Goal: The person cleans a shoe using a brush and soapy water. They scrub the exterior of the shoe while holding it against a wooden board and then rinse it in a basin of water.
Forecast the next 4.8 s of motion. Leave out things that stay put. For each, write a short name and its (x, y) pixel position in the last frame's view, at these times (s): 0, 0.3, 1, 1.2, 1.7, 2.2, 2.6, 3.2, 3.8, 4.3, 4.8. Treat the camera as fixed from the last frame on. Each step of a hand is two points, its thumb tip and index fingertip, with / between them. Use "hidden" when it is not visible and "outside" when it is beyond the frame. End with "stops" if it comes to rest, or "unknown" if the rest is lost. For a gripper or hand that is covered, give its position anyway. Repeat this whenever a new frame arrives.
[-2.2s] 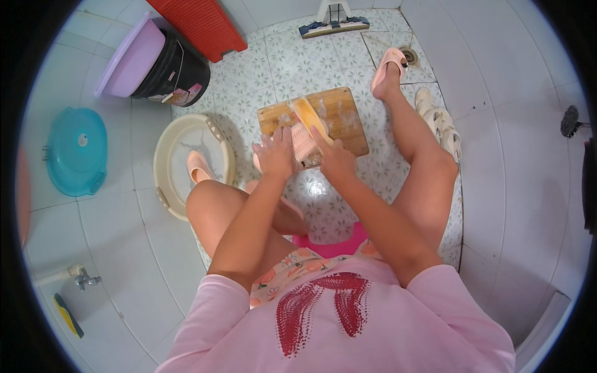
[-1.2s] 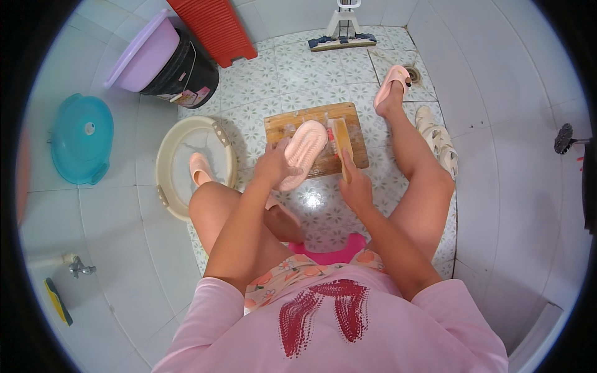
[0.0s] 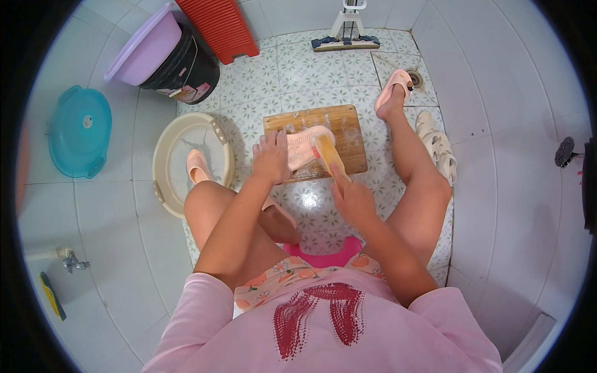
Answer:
wooden scrub brush with red bristles: (332, 161) (322, 135) (325, 142) (320, 154) (320, 158) (319, 132) (315, 134) (311, 131) (313, 133) (319, 127) (334, 144)
left hand: (285, 169)/(283, 131) (286, 168)/(284, 134) (283, 166)/(285, 133) (283, 165)/(286, 132) (285, 165)/(287, 134) (293, 171)/(278, 130) (290, 170)/(282, 130) (288, 170)/(281, 130) (286, 171)/(278, 131) (295, 172)/(279, 130) (292, 156)/(285, 133)
right hand: (333, 186)/(335, 164) (321, 154)/(323, 136) (325, 161)/(326, 143) (320, 177)/(320, 158) (319, 184)/(319, 164) (316, 152)/(318, 134) (314, 156)/(316, 139) (310, 151)/(311, 133) (313, 154)/(313, 135) (317, 149)/(320, 129) (331, 161)/(347, 144)

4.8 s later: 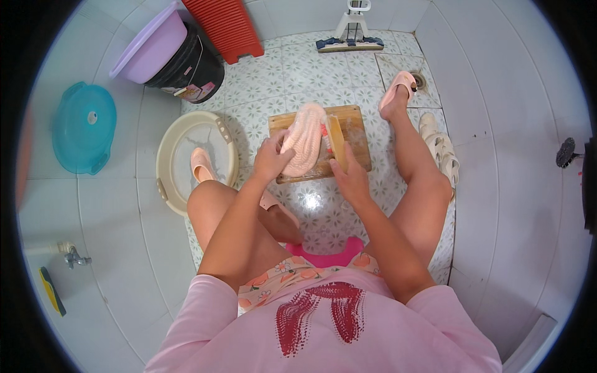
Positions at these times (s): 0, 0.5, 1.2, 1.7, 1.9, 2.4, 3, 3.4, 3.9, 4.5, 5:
pink perforated slipper: (303, 140) (303, 143) (297, 149) (293, 151) (294, 151) (294, 150) (294, 150) (295, 149) (296, 149) (296, 150) (291, 143)
wooden scrub brush with red bristles: (337, 145) (328, 146) (326, 142) (316, 150) (321, 150) (326, 152) (329, 165) (322, 149) (332, 161) (336, 170) (331, 145)
left hand: (296, 156)/(288, 133) (304, 144)/(297, 141) (298, 157)/(298, 159) (296, 157)/(299, 157) (297, 154)/(301, 155) (296, 156)/(300, 157) (296, 157)/(299, 158) (297, 154)/(301, 157) (297, 155)/(299, 156) stops
right hand: (334, 161)/(350, 144) (326, 165)/(336, 145) (326, 159)/(328, 143) (318, 173)/(320, 155) (323, 172)/(323, 153) (326, 173)/(327, 155) (332, 183)/(333, 170) (324, 168)/(325, 153) (337, 177)/(349, 155) (337, 192)/(348, 173) (332, 155)/(334, 147)

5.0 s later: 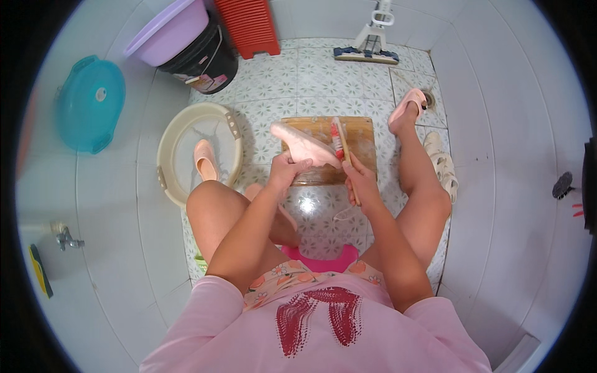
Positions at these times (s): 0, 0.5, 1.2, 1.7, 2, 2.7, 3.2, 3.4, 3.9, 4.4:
pink perforated slipper: (306, 147) (177, 135) (243, 174) (226, 168) (222, 174) (220, 159) (237, 167) (213, 161) (221, 166) (220, 158)
wooden scrub brush with red bristles: (345, 155) (244, 142) (247, 152) (226, 144) (223, 150) (231, 141) (258, 160) (231, 148) (239, 154) (231, 151)
left hand: (313, 158)/(310, 158) (190, 144)/(187, 145) (245, 172)/(247, 170) (217, 165)/(217, 167) (213, 168)/(214, 166) (222, 168)/(209, 158) (234, 177)/(233, 170) (213, 177)/(211, 167) (216, 178)/(218, 180) (228, 173)/(220, 155)
right hand: (345, 165)/(346, 157) (245, 145)/(249, 145) (242, 159)/(247, 157) (221, 155)/(227, 157) (218, 159)/(223, 164) (222, 152)/(228, 151) (249, 156)/(254, 158) (224, 154)/(226, 156) (229, 152)/(238, 155) (229, 159)/(236, 159)

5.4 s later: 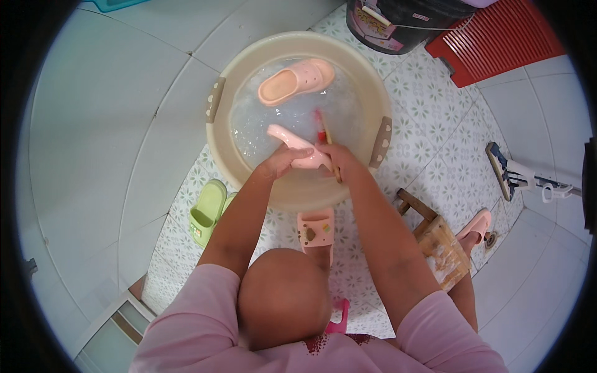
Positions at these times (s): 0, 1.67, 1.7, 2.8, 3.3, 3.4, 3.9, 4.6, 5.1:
pink perforated slipper: (300, 148) (305, 140) (309, 140) (307, 133) (304, 137) (303, 138) (306, 139) (313, 141) (314, 146)
wooden scrub brush with red bristles: (327, 143) (330, 143) (332, 145) (337, 130) (336, 128) (335, 128) (343, 128) (348, 127) (349, 131)
left hand: (310, 147)/(313, 145) (302, 151)/(289, 138) (301, 151)/(286, 136) (303, 144)/(288, 121) (300, 146)/(286, 131) (302, 147)/(285, 135) (301, 149)/(294, 130) (307, 155)/(293, 131) (309, 158)/(297, 136)
right hand: (316, 143)/(314, 150) (326, 151)/(330, 153) (324, 153)/(326, 156) (316, 146)/(320, 137) (314, 148)/(322, 138) (312, 149)/(321, 138) (313, 152)/(327, 141) (315, 147)/(333, 140) (317, 154)/(336, 148)

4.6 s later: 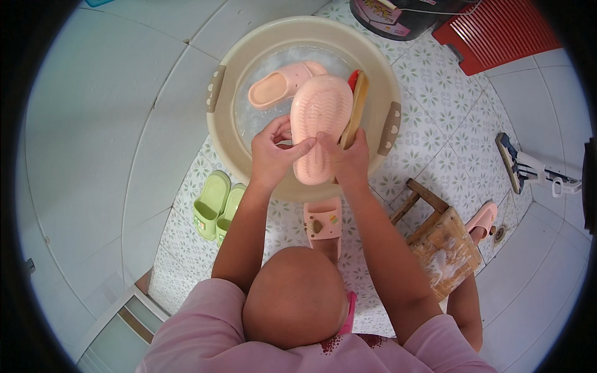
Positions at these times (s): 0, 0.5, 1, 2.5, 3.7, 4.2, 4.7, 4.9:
pink perforated slipper: (319, 127) (320, 132) (323, 133) (298, 137) (261, 166) (242, 201) (228, 207) (213, 220)
wooden scrub brush with red bristles: (355, 113) (357, 117) (358, 118) (357, 145) (269, 144) (282, 163) (258, 169) (229, 174)
left hand: (313, 141)/(297, 117) (315, 145)/(303, 123) (316, 144)/(304, 122) (301, 130)/(289, 107) (264, 179)/(265, 161) (262, 229)/(262, 209) (263, 234)/(244, 211) (246, 233)/(221, 213)
right hand: (321, 133)/(340, 127) (324, 141)/(343, 135) (324, 141)/(342, 137) (346, 157)/(357, 138) (263, 165)/(277, 144) (277, 187)/(290, 163) (257, 199)/(266, 153) (237, 208)/(239, 162)

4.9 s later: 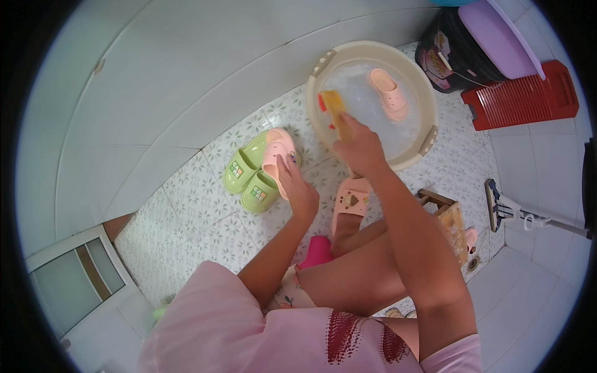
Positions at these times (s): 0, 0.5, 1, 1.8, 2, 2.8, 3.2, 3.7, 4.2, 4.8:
pink perforated slipper: (388, 94) (388, 94) (388, 94) (392, 100) (394, 97) (470, 184) (446, 231) (449, 237) stops
wooden scrub brush with red bristles: (339, 119) (317, 138) (314, 142) (432, 138) (444, 139) (472, 239) (441, 264) (471, 289) (439, 335) (402, 314)
left hand: (302, 183)/(293, 156) (268, 177)/(253, 163) (256, 170)/(258, 168) (393, 114)/(391, 99) (386, 119)/(388, 106) (468, 173)/(460, 171) (443, 233)/(435, 229) (442, 237)/(441, 234) (453, 282)/(458, 284) (424, 290)/(425, 288)
right hand: (337, 145)/(344, 116) (320, 159)/(324, 132) (314, 161)/(320, 136) (428, 128)/(435, 141) (438, 129)/(447, 142) (461, 243)/(479, 240) (427, 268)/(445, 270) (460, 292)/(469, 289) (433, 335)/(435, 334) (399, 311)/(394, 312)

